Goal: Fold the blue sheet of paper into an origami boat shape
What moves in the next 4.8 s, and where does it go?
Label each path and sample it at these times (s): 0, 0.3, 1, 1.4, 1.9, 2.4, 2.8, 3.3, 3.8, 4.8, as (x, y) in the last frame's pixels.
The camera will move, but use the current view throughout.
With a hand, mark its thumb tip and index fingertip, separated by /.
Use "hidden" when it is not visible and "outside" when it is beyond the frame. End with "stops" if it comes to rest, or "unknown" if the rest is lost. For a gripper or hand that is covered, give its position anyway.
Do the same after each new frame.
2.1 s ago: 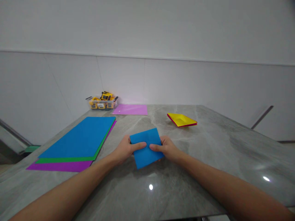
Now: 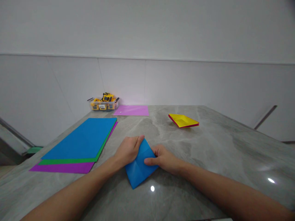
folded blue paper: (141, 164) (143, 171) (146, 167) (144, 148) (141, 165) (140, 169) (146, 174) (150, 147) (144, 158) (148, 147)
left hand: (144, 137)/(140, 149) (148, 141)/(142, 155) (149, 143)/(140, 153) (144, 135)/(143, 139) (148, 146)/(142, 152) (149, 149)/(140, 154) (153, 149)/(143, 158) (141, 130)/(136, 140) (143, 133)/(141, 142) (148, 143)/(150, 141)
right hand: (145, 162)/(144, 164) (145, 160)/(149, 168) (152, 147)/(159, 157) (153, 141)/(157, 152) (152, 163)/(162, 177) (151, 173)/(164, 187) (148, 160)/(158, 166) (155, 140)/(161, 150) (151, 156)/(153, 161) (154, 140)/(160, 148)

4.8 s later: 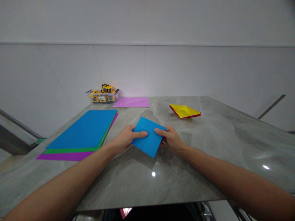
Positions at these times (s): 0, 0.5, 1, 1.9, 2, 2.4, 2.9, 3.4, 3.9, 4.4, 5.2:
folded blue paper: (148, 136) (147, 130) (147, 133) (149, 127) (148, 127) (145, 137) (143, 137) (142, 145) (139, 155) (139, 162) (146, 134)
left hand: (149, 133)/(150, 131) (145, 128)/(146, 125) (143, 129)/(146, 127) (139, 122)/(142, 123) (143, 124)/(145, 123) (137, 120)/(136, 133) (135, 120)/(136, 128) (139, 125)/(140, 134) (146, 127)/(137, 141) (147, 129)/(140, 142) (135, 119)/(135, 134)
right hand: (155, 129)/(160, 138) (154, 131)/(152, 129) (154, 137)/(151, 138) (155, 131)/(153, 132) (154, 130)/(153, 131) (143, 151)/(145, 153) (146, 143)/(148, 153) (146, 153)/(152, 165) (143, 161)/(152, 173) (142, 163)/(156, 167) (144, 141)/(148, 152)

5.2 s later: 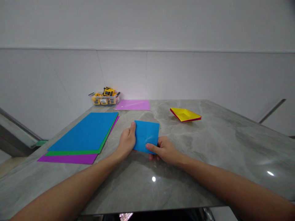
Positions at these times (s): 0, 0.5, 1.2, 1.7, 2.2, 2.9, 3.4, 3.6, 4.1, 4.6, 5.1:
folded blue paper: (147, 137) (147, 133) (153, 143) (149, 139) (150, 141) (150, 142) (153, 140) (152, 148) (149, 154) (146, 148) (147, 140)
left hand: (136, 122)/(136, 137) (139, 122)/(140, 135) (151, 137)/(150, 136) (148, 132)/(147, 129) (151, 136)/(151, 135) (139, 127)/(150, 132) (151, 137)/(148, 127) (148, 139)/(148, 134) (148, 143)/(146, 143) (145, 138)/(141, 139) (144, 131)/(141, 131)
right hand: (145, 144)/(149, 155) (151, 138)/(150, 144) (156, 131)/(160, 133) (156, 129)/(157, 128) (154, 132)/(157, 127) (151, 136)/(148, 130) (154, 135)/(156, 133) (151, 142)/(151, 133) (151, 146)/(148, 142) (152, 141)/(154, 141) (151, 136)/(150, 141)

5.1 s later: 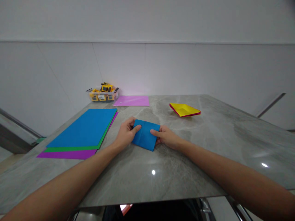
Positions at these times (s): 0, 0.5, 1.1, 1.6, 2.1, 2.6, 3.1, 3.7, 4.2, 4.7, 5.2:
folded blue paper: (146, 135) (146, 139) (148, 134) (148, 133) (148, 141) (149, 129) (148, 131) (147, 131) (147, 133) (147, 133) (149, 129)
left hand: (143, 126)/(140, 126) (146, 129)/(146, 118) (147, 130)/(147, 117) (145, 131)/(146, 123) (144, 135)/(148, 129) (144, 126)/(148, 129) (138, 122)/(148, 126) (139, 122)/(144, 124) (139, 123)/(142, 126) (136, 120)/(140, 128) (142, 125)/(145, 124)
right hand: (150, 132)/(149, 136) (150, 131)/(146, 131) (154, 125)/(151, 129) (151, 133)/(154, 116) (151, 137)/(147, 134) (154, 126)/(150, 122) (155, 135)/(141, 128) (152, 139)/(138, 137) (151, 141)/(138, 140) (152, 140)/(138, 141) (155, 134)/(146, 121)

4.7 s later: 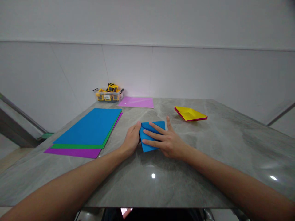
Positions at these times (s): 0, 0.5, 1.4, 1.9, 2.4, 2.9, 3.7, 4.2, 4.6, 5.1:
folded blue paper: (153, 136) (155, 132) (156, 133) (158, 133) (158, 134) (159, 134) stops
left hand: (142, 122)/(145, 130) (149, 127)/(151, 127) (154, 132)/(149, 124) (151, 134)/(145, 135) (150, 134)/(141, 138) (151, 134)/(140, 137) (151, 133)/(144, 134) (147, 137)/(142, 143) (154, 137)/(153, 136) (151, 136)/(144, 138)
right hand: (157, 143)/(143, 143) (161, 137)/(153, 123) (159, 137)/(154, 133) (157, 138)/(154, 133) (157, 136)/(157, 140) (159, 134)/(160, 135) (160, 134)/(161, 137) (158, 143)/(154, 130) (159, 139)/(155, 139) (159, 138)/(159, 144)

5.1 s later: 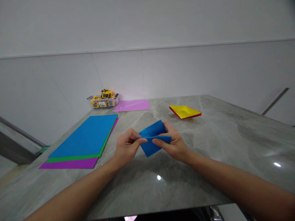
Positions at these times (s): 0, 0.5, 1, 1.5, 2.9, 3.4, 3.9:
folded blue paper: (154, 138) (154, 144) (154, 143) stops
left hand: (146, 139)/(139, 142) (144, 136)/(135, 141) (145, 137)/(148, 134) (149, 139)/(151, 134) (142, 135)/(148, 133) (148, 139)/(152, 133) (147, 137)/(147, 142)
right hand: (153, 140)/(154, 146) (153, 138)/(156, 142) (155, 139)/(156, 140) (154, 141)/(154, 142) (154, 139)/(158, 147) (155, 138)/(160, 146) (153, 135)/(158, 134)

